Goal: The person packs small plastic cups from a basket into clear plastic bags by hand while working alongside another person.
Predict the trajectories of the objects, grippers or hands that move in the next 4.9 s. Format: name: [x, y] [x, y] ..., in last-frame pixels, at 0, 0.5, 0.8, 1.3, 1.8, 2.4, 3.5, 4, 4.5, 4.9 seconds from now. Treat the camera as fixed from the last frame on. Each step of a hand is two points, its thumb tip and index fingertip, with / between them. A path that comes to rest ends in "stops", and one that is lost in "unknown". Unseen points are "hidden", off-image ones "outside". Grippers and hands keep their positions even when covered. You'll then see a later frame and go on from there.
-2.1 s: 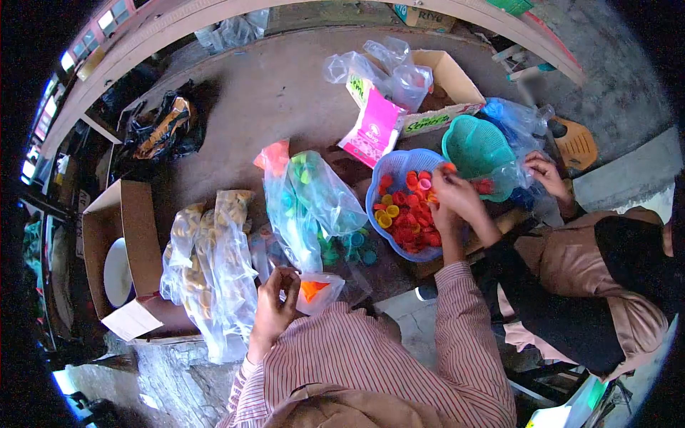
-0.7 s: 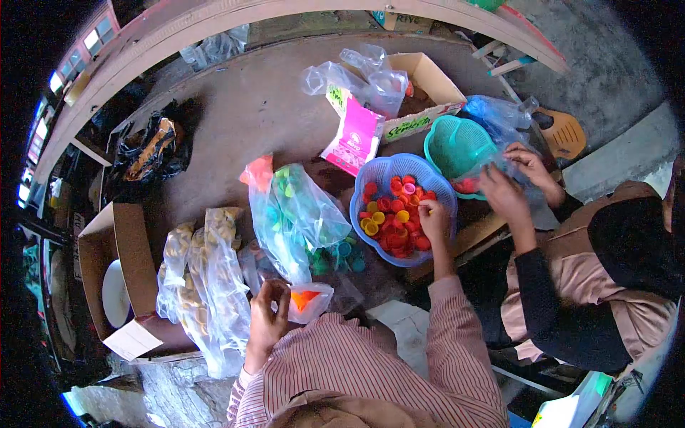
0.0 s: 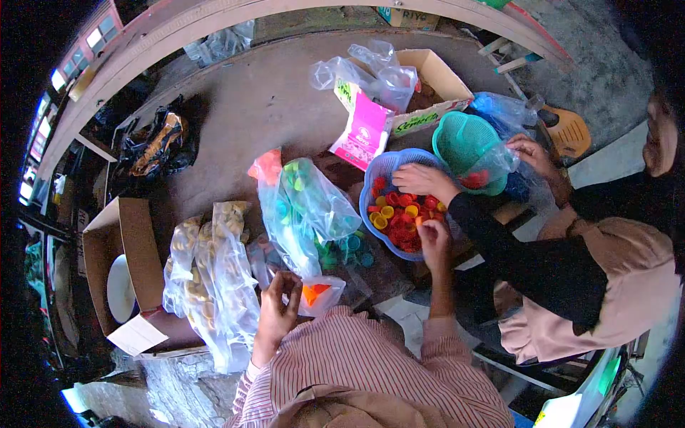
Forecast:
clear plastic bag with orange cups: [318, 294] [306, 303] [311, 298] [309, 289] [309, 287] [316, 295] [310, 294] [313, 283] [309, 291] [310, 291]
small orange plastic cup: [420, 221] [305, 300] hidden hidden hidden hidden hidden hidden hidden hidden
left hand: [297, 286]/[296, 283] [293, 290]/[291, 286] [289, 289]/[288, 286] [287, 278]/[285, 276] [287, 275]/[287, 275] [297, 288]/[297, 282] [291, 284]/[287, 283] [295, 271]/[292, 272] [298, 275]/[294, 275] [292, 279]/[290, 279]
right hand: [419, 224]/[423, 225] [311, 305]/[307, 295] [393, 240]/[393, 235] [442, 199]/[447, 196] [379, 191]/[378, 189] [392, 275]/[388, 267] [412, 194]/[415, 186] [420, 167]/[426, 166] [317, 291]/[321, 282] [375, 205]/[376, 202]

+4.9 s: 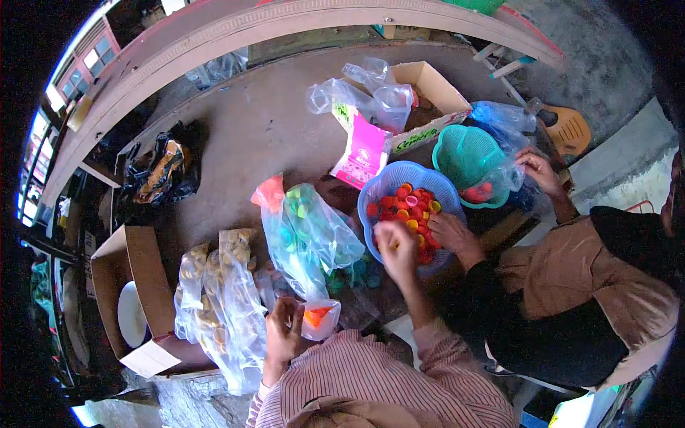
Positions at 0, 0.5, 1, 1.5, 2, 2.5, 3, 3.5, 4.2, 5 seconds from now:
clear plastic bag with orange cups: [318, 319] [319, 311] [323, 311] [320, 322] [318, 327] [319, 325] [321, 325] [319, 319] [321, 318] [305, 329]
small orange plastic cup: hidden hidden [406, 184] [319, 315] hidden hidden hidden hidden hidden hidden
left hand: [300, 308]/[298, 308] [303, 303]/[299, 301] [308, 302]/[305, 301] [308, 306]/[304, 308] [300, 321]/[297, 321] [301, 318]/[296, 317] [302, 314]/[299, 313] [302, 306]/[298, 306] [302, 307]/[298, 306] [280, 318]/[284, 307]
right hand: [377, 233]/[378, 229] [407, 187]/[417, 187] [408, 186]/[403, 190] [324, 315]/[329, 307] [395, 195]/[394, 190] [392, 201]/[392, 197] [338, 313]/[340, 308] [392, 222]/[393, 215] [399, 225]/[394, 230] [315, 316]/[313, 305]

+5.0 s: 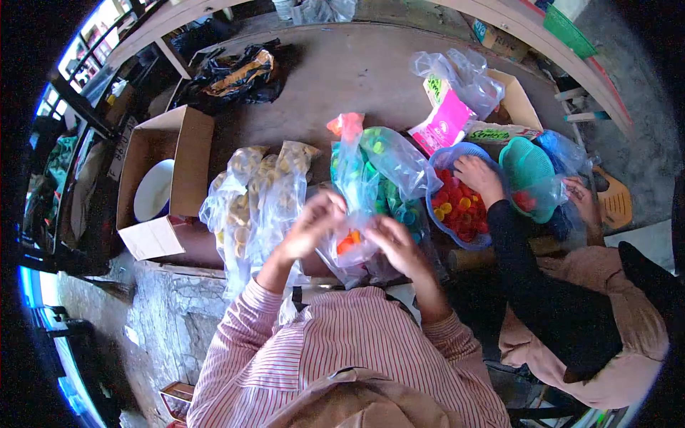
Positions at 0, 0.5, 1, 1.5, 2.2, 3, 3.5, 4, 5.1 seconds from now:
clear plastic bag with orange cups: [352, 242] [354, 240] [369, 241] [343, 271] [330, 286] [334, 288] [317, 282] [319, 91] [326, 137]
left hand: [340, 214]/[345, 208] [358, 268]/[360, 240] [358, 261]/[353, 245] [330, 296]/[313, 282] [321, 298]/[321, 289] [321, 304]/[318, 300] [308, 296]/[320, 281] [309, 95]/[310, 87] [311, 233]/[305, 210]
right hand: [365, 235]/[364, 225] [386, 167]/[399, 170] [422, 189]/[444, 178] [381, 248]/[377, 244] [380, 284]/[371, 265] [426, 287]/[433, 225] [456, 275]/[461, 219] [444, 248]/[455, 214] [454, 114]/[459, 110]

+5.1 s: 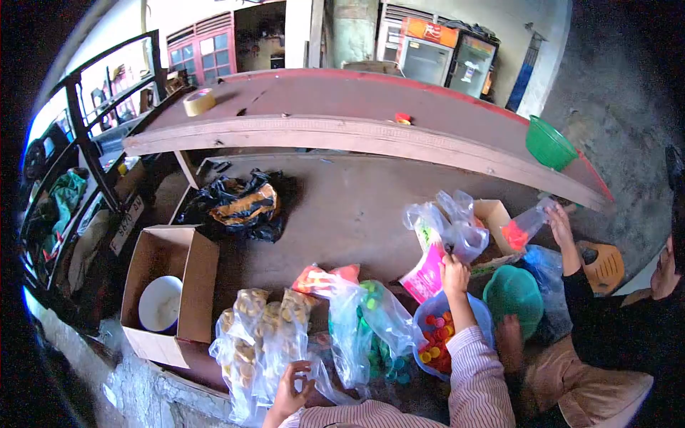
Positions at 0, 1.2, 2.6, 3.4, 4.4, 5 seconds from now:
empty clear plastic bag: hidden hidden hidden hidden [454, 246] [452, 215]
left hand: [314, 383]/[308, 365] [316, 374]/[314, 362] [319, 353]/[317, 343] [318, 352]/[317, 342] [323, 354]/[322, 342] [333, 355]/[334, 344]
right hand: [441, 266]/[445, 263] [431, 271]/[432, 265] [427, 271]/[432, 266] [428, 271]/[430, 265] [456, 250]/[454, 230] [464, 196]/[466, 183]

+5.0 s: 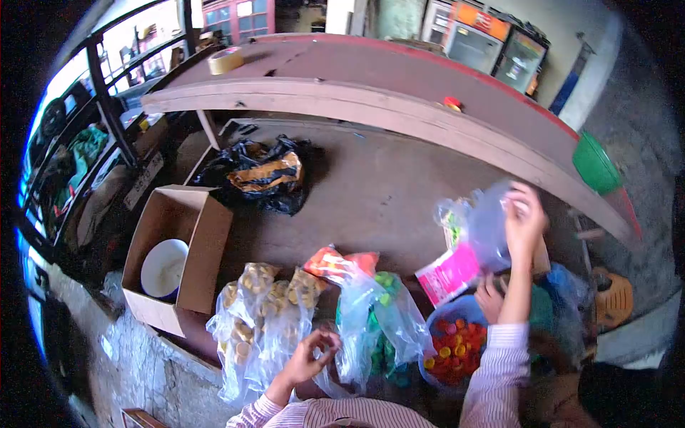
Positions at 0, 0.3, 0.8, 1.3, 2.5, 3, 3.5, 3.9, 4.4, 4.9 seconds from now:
empty clear plastic bag: [492, 225] [506, 206] [404, 292] [339, 396] [360, 411] [354, 396] [361, 402] [362, 404] [350, 413] [325, 411]
left hand: [336, 352]/[339, 342] [349, 334]/[346, 311] [315, 314]/[318, 299] [282, 407]/[279, 406] [353, 411]/[348, 415] [355, 397]/[360, 391] [364, 403]/[367, 414] [350, 400]/[361, 410] [345, 415]/[354, 419] [306, 405]/[319, 411]
right hand: [509, 206]/[515, 192] [529, 180]/[538, 148] [547, 262]/[564, 219] [418, 378]/[431, 361] [388, 412]/[389, 407] [377, 394]/[370, 394] [382, 388]/[373, 395] [392, 389]/[386, 396] [383, 388]/[369, 392] [345, 393]/[336, 393]

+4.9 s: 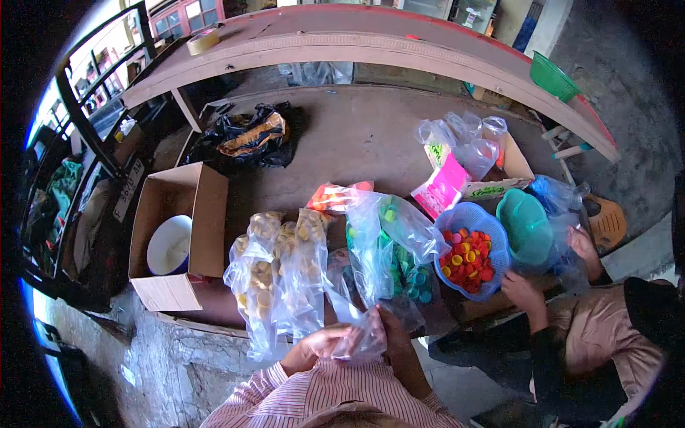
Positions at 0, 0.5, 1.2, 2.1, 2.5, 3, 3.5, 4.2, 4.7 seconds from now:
empty clear plastic bag: [361, 332] [366, 323] [391, 277] [385, 285] [391, 279] [387, 258] [374, 243] [380, 253] [410, 328]
left hand: [342, 326]/[356, 332] [360, 346]/[370, 307] [370, 294]/[352, 271] [369, 312]/[367, 294] [379, 280]/[374, 275] [370, 283]/[370, 276] [360, 284]/[355, 279] [396, 305]/[387, 300] [406, 352]/[431, 298]
right hand: [376, 309]/[366, 313] [392, 306]/[381, 312] [402, 329]/[413, 324] [401, 292]/[401, 275] [406, 282]/[399, 257] [406, 270]/[408, 257] [379, 313]/[379, 302] [403, 289]/[400, 265] [409, 337]/[400, 322]

